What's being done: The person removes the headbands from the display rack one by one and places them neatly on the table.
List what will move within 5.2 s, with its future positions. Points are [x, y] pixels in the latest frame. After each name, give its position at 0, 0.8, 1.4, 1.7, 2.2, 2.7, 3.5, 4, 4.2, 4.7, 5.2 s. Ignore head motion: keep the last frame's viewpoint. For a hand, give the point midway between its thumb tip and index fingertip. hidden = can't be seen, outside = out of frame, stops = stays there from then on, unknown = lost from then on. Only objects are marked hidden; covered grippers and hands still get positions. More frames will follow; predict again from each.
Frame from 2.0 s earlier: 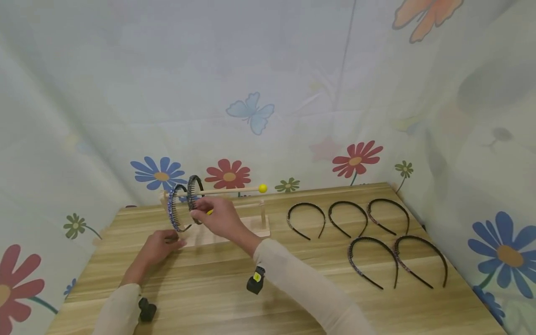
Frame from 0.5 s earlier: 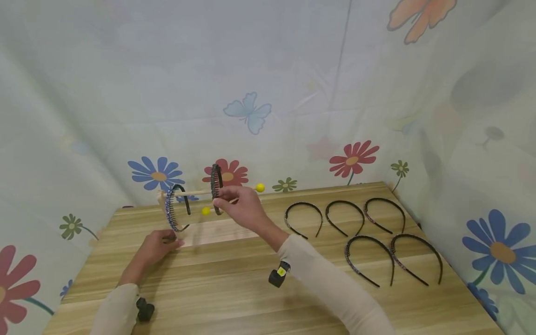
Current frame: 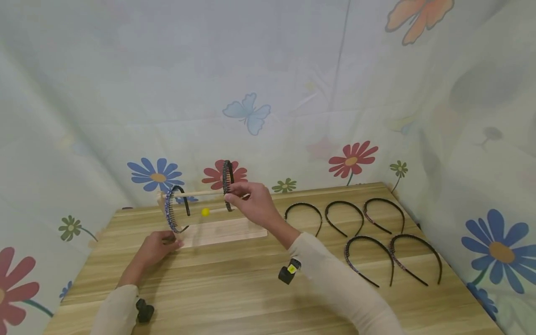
black toothed headband: [228, 182] [253, 176] [271, 179] [276, 184] [286, 193] [293, 204] [308, 229] [315, 241] [317, 245] [320, 253] [320, 256]
right hand: [222, 194] [244, 186] [260, 188] [265, 190] [271, 196] [277, 206] [288, 225] [292, 236] [294, 239] [295, 247] [294, 250]

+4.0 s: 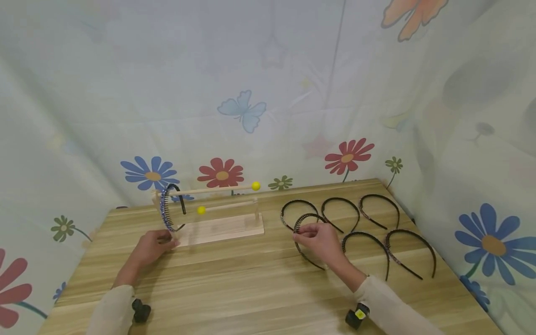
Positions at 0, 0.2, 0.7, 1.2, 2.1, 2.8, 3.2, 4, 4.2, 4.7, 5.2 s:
black toothed headband: [312, 238] [313, 242] [317, 250] [317, 253] stops
right hand: [289, 233] [290, 237] [292, 244] [291, 247] [290, 249] [291, 249] [285, 232] [242, 209] [229, 208] [193, 212] [171, 214]

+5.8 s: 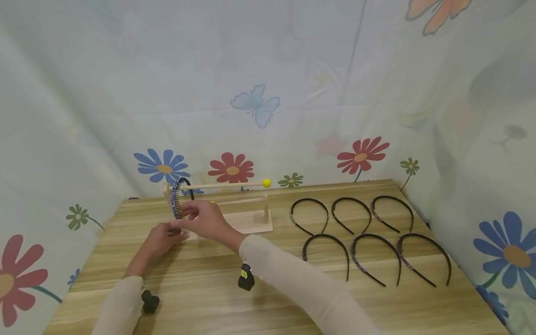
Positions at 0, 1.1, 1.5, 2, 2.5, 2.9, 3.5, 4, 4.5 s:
black headband with blue beads: [180, 200] [181, 199] [187, 193] [197, 190] [208, 189] [215, 188] [222, 183] [229, 178] [242, 171]
right hand: [173, 215] [175, 212] [182, 206] [192, 203] [204, 202] [211, 200] [218, 195] [225, 190] [238, 181]

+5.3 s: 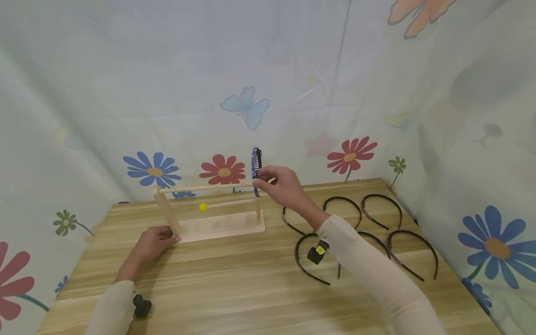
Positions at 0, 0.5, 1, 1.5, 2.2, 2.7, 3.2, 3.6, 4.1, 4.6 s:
black headband with blue beads: [256, 171] [266, 179] [268, 192] [266, 211] [261, 232] [264, 244] [266, 250] [267, 254] stops
right hand: [249, 179] [255, 185] [255, 195] [250, 213] [242, 232] [240, 240] [241, 246] [241, 249] stops

